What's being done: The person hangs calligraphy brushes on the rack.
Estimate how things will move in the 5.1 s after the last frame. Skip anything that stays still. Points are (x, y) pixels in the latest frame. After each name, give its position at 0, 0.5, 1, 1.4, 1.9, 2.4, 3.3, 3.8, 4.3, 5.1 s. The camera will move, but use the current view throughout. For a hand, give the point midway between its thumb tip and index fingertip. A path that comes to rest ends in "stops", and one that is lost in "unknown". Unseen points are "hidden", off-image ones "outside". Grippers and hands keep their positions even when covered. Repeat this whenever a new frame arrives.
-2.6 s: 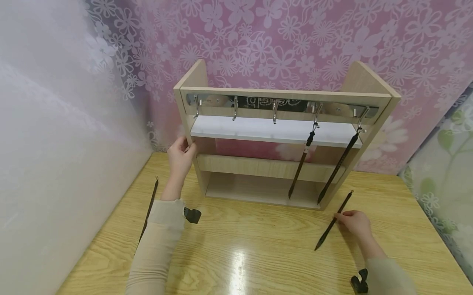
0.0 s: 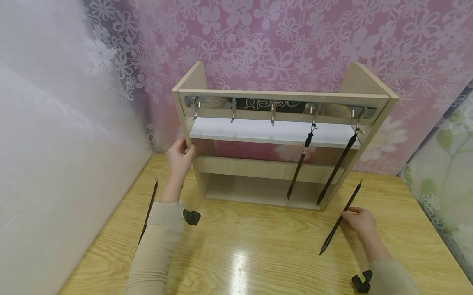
dark calligraphy brush: (341, 218) (347, 211) (348, 206) (343, 202) (328, 196) (311, 189) (280, 184) (273, 180) (270, 179) (268, 180)
right hand: (350, 211) (351, 206) (350, 206) (344, 205) (328, 200) (310, 194) (283, 189) (275, 183) (273, 182) (270, 180)

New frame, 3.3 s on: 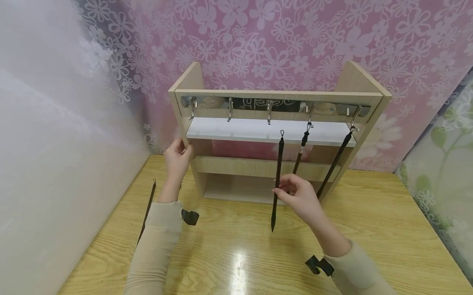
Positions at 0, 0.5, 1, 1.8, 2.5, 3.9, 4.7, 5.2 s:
dark calligraphy brush: (277, 183) (270, 179) (267, 178) (265, 179) (264, 178) (264, 164) (265, 161) (264, 160)
right hand: (280, 188) (272, 182) (270, 180) (267, 179) (266, 178) (267, 171) (268, 171) (278, 171)

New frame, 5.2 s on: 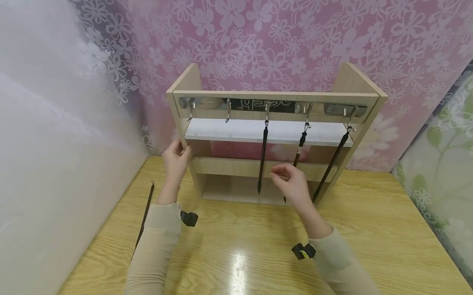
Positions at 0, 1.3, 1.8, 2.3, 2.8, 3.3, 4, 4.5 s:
left hand: (195, 142) (195, 142) (194, 142) (194, 142) (195, 142) (195, 142) (192, 154) (188, 171)
right hand: (276, 172) (339, 170) (353, 165) (354, 157) (348, 152) stops

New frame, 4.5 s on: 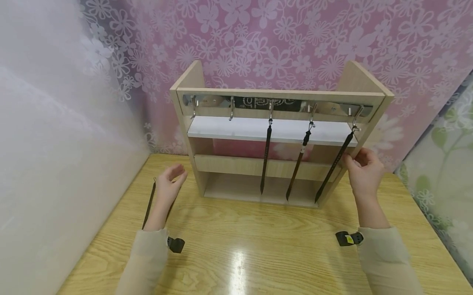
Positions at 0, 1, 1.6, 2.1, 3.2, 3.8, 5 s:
dark calligraphy brush with curved tip: (167, 216) (167, 216) (167, 216) (166, 218) (166, 215) (163, 195) (201, 169)
left hand: (190, 169) (178, 195) (176, 204) (174, 211) (172, 212) (169, 192) (209, 175)

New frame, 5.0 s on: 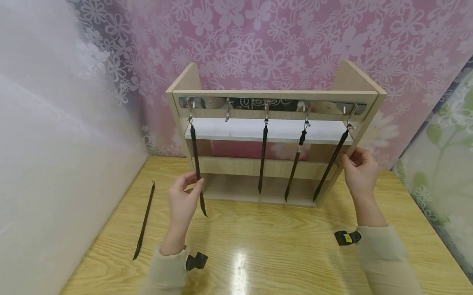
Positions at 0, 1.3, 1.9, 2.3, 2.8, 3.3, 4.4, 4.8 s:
dark calligraphy brush with curved tip: (198, 170) (222, 170) (223, 170) (223, 170) (222, 169) (222, 170) (226, 164) (228, 160)
left hand: (206, 176) (228, 177) (229, 177) (229, 176) (229, 175) (229, 175) (232, 170) (235, 166)

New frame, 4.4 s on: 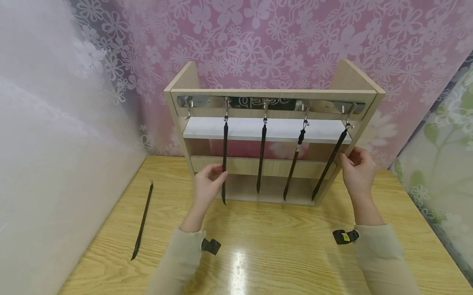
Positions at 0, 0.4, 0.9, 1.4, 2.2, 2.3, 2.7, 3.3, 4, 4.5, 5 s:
left hand: (231, 169) (233, 166) (234, 164) (235, 164) (223, 170) (220, 171) (204, 177) (184, 185) (161, 195) (150, 202) (148, 207)

